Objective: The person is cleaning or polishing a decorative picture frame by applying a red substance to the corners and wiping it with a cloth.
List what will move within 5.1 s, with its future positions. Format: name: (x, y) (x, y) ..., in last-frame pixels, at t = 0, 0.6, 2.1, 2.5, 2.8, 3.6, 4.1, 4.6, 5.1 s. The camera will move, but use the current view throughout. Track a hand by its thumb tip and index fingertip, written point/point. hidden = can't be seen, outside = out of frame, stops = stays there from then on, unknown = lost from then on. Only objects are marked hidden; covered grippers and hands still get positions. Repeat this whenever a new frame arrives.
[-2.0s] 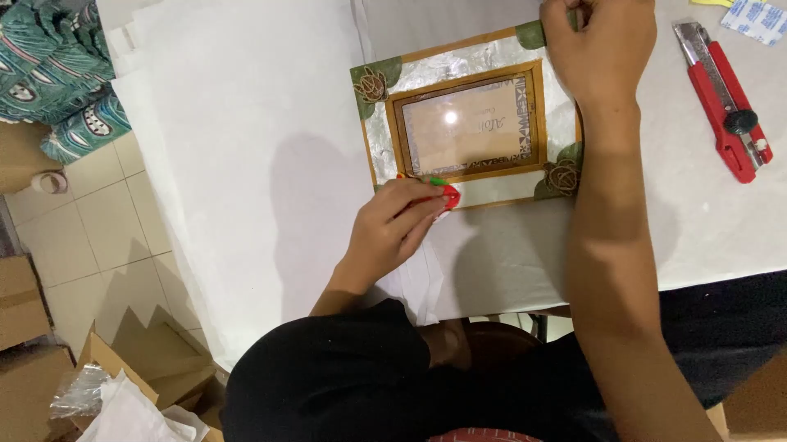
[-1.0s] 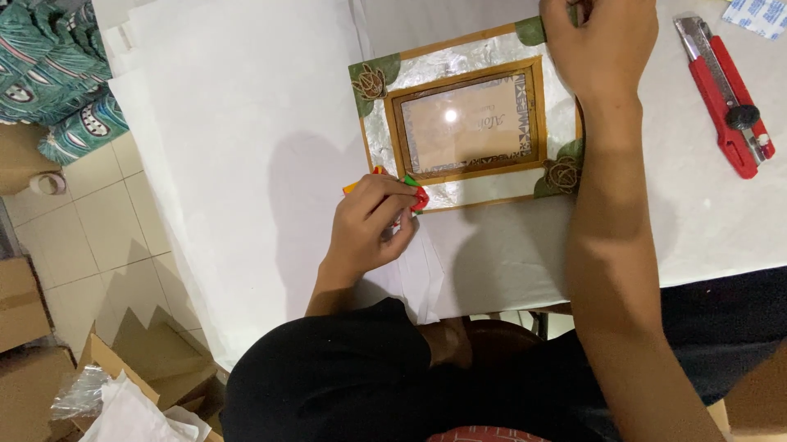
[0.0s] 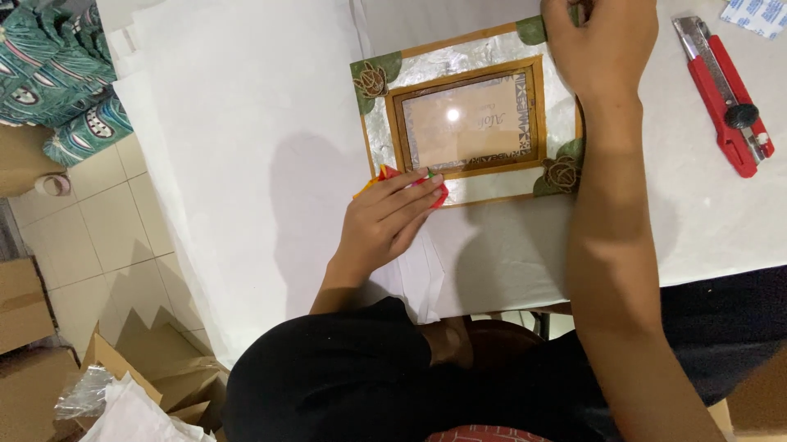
small red multicolored cloth: (401, 182) (389, 171) (383, 177) (391, 169) (391, 169) (380, 183) (363, 179) (381, 160) (395, 174)
left hand: (430, 204)/(439, 194) (387, 181)/(392, 170) (404, 193)/(422, 180) (378, 179)/(389, 167) (388, 181)/(401, 171) (435, 203)/(453, 177) (390, 185)/(413, 169) (381, 175)/(381, 168) (416, 196)/(418, 193)

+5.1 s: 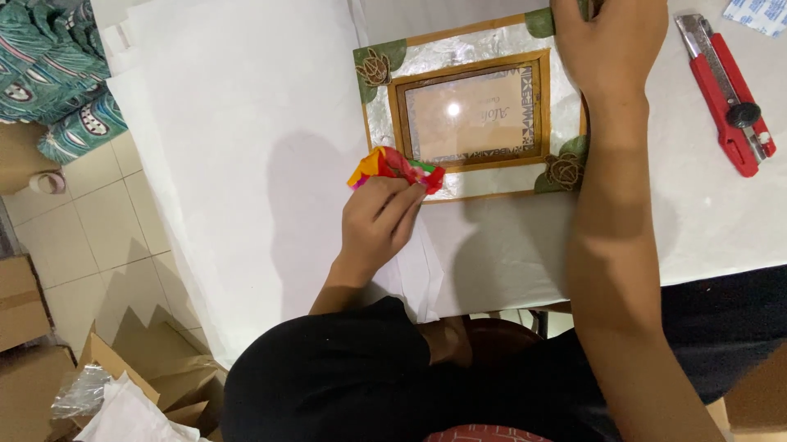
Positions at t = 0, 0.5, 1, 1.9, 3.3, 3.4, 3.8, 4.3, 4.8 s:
small red multicolored cloth: (395, 171) (432, 163) (391, 160) (372, 118) (378, 78) (378, 79) (378, 80) (381, 80) (375, 73)
left hand: (417, 193)/(419, 190) (445, 205)/(464, 191) (422, 187)/(408, 193) (384, 152)/(390, 134) (370, 93)/(381, 76) (370, 94)/(382, 75) (369, 93)/(382, 75) (372, 95)/(383, 74) (368, 90)/(372, 57)
right hand: outside/(594, 11) outside/(592, 4) outside/(593, 4) outside/(579, 0) outside/(570, 12) outside/(573, 16) outside/(574, 16) outside/(575, 17) outside/(569, 17)

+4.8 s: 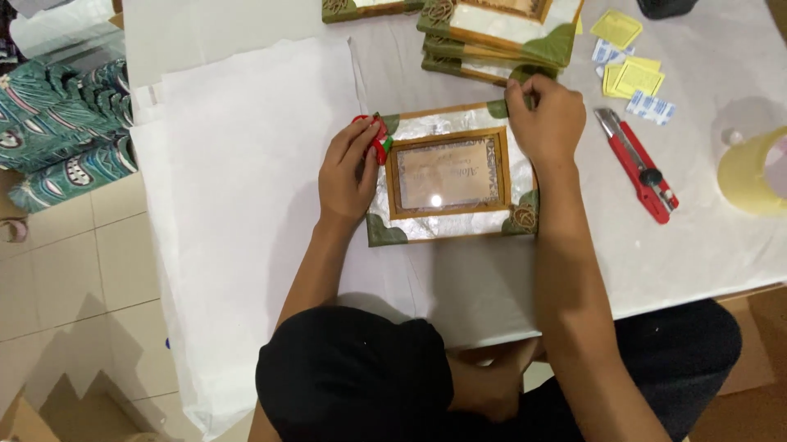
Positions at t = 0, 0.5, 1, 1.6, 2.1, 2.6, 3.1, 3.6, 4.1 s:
small red multicolored cloth: (376, 135) (376, 131) (392, 142) (394, 148) (354, 135) (377, 138) (356, 145) (368, 158) (363, 159)
left hand: (369, 148)/(375, 124) (381, 144)/(390, 130) (393, 145)/(386, 116) (392, 151)/(397, 139) (358, 136)/(354, 122) (395, 152)/(392, 145) (370, 136)/(363, 131) (381, 167)/(375, 163) (385, 162)/(378, 152)

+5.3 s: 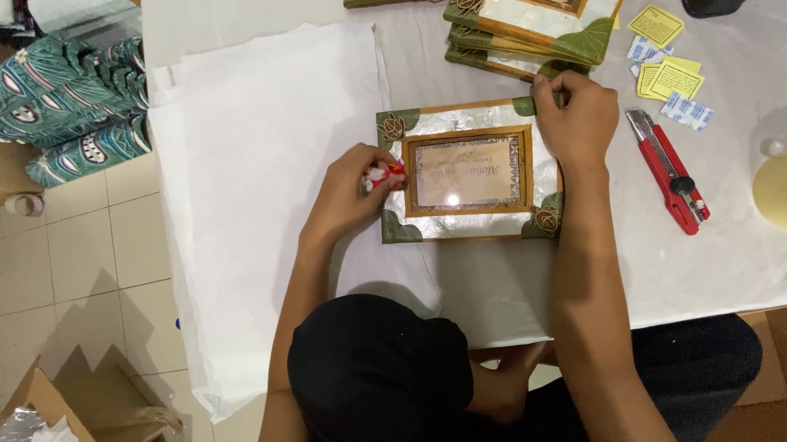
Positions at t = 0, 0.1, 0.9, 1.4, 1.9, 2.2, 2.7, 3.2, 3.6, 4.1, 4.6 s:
small red multicolored cloth: (386, 174) (387, 164) (388, 180) (382, 153) (388, 138) (391, 175) (390, 198) (388, 144) (391, 146) (391, 170) (378, 171)
left hand: (397, 176)/(393, 164) (396, 160)/(396, 156) (393, 180)/(399, 180) (394, 152)/(388, 146) (384, 159)/(390, 155) (377, 191)/(390, 188) (389, 208)/(397, 201) (382, 157)/(391, 148) (380, 159)/(392, 149) (391, 157)/(393, 168) (369, 95)/(385, 96)
right hand: (540, 76)/(543, 102) (540, 78)/(546, 106) (539, 78)/(543, 103) (539, 78)/(544, 105) (540, 77)/(545, 106) (541, 78)/(545, 105) (540, 78)/(544, 104) (539, 78)/(544, 105) (540, 78)/(545, 107) (541, 77)/(544, 102) (549, 69)/(550, 87)

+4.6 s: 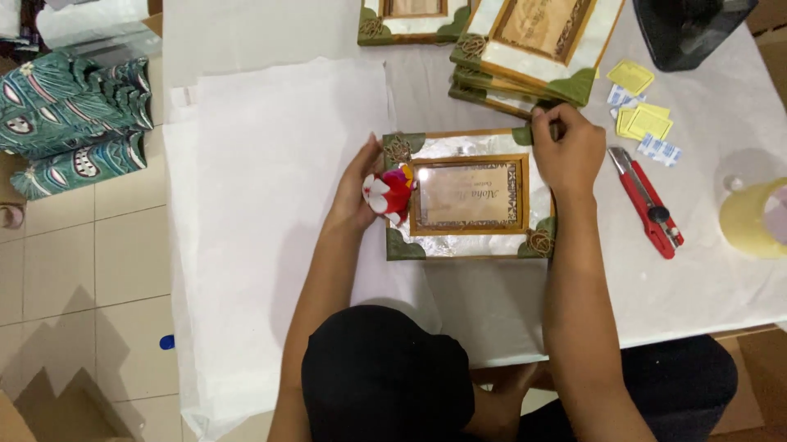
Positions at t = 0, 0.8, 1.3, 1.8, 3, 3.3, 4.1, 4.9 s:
small red multicolored cloth: (389, 193) (376, 193) (394, 230) (398, 187) (481, 248) (486, 245) (494, 232) (463, 233)
left hand: (387, 125)/(397, 127) (372, 143)/(388, 138) (376, 147)/(389, 144) (377, 148)/(387, 143) (382, 150)/(394, 147) (384, 153)/(396, 146) (393, 154)/(398, 144) (391, 153)/(394, 143)
right hand: (542, 111)/(542, 126) (364, 236)/(356, 199) (371, 271)/(375, 231) (369, 224)/(378, 184) (461, 276)/(468, 244) (459, 272)/(475, 239) (469, 255)/(484, 224) (434, 261)/(449, 224)

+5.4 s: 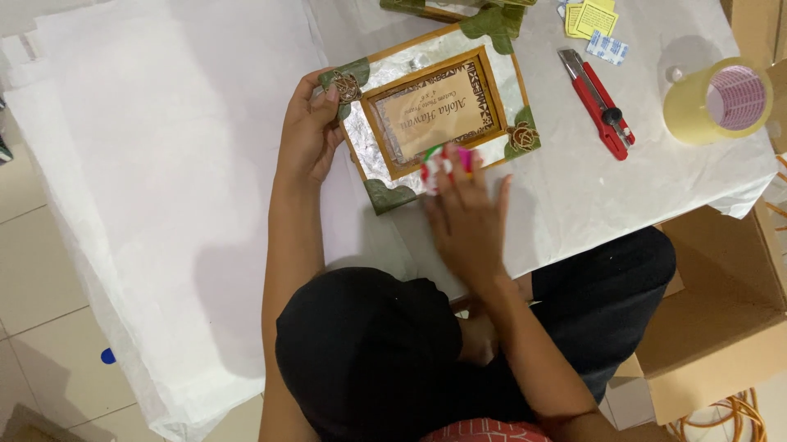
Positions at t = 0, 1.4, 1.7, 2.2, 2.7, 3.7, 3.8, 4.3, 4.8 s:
white picture frame with green leaf corners: (433, 112) (438, 135) (438, 134) (439, 133) (439, 133) (439, 141) stops
small red multicolored cloth: (448, 166) (424, 190) (483, 179) (490, 179) (423, 192) (501, 181) (493, 189) (447, 202) (505, 194)
left hand: (336, 88)/(338, 75) (348, 101)/(351, 86) (349, 101)/(352, 88) (350, 101)/(352, 87) (349, 100)/(350, 88) (352, 105)/(353, 96) stops
right hand: (428, 195)/(436, 159) (399, 234)/(402, 190) (450, 213)/(459, 172) (445, 213)/(470, 169) (391, 239)/(400, 191) (466, 220)/(480, 179) (462, 232)/(472, 189) (421, 248)/(421, 206) (497, 224)/(493, 195)

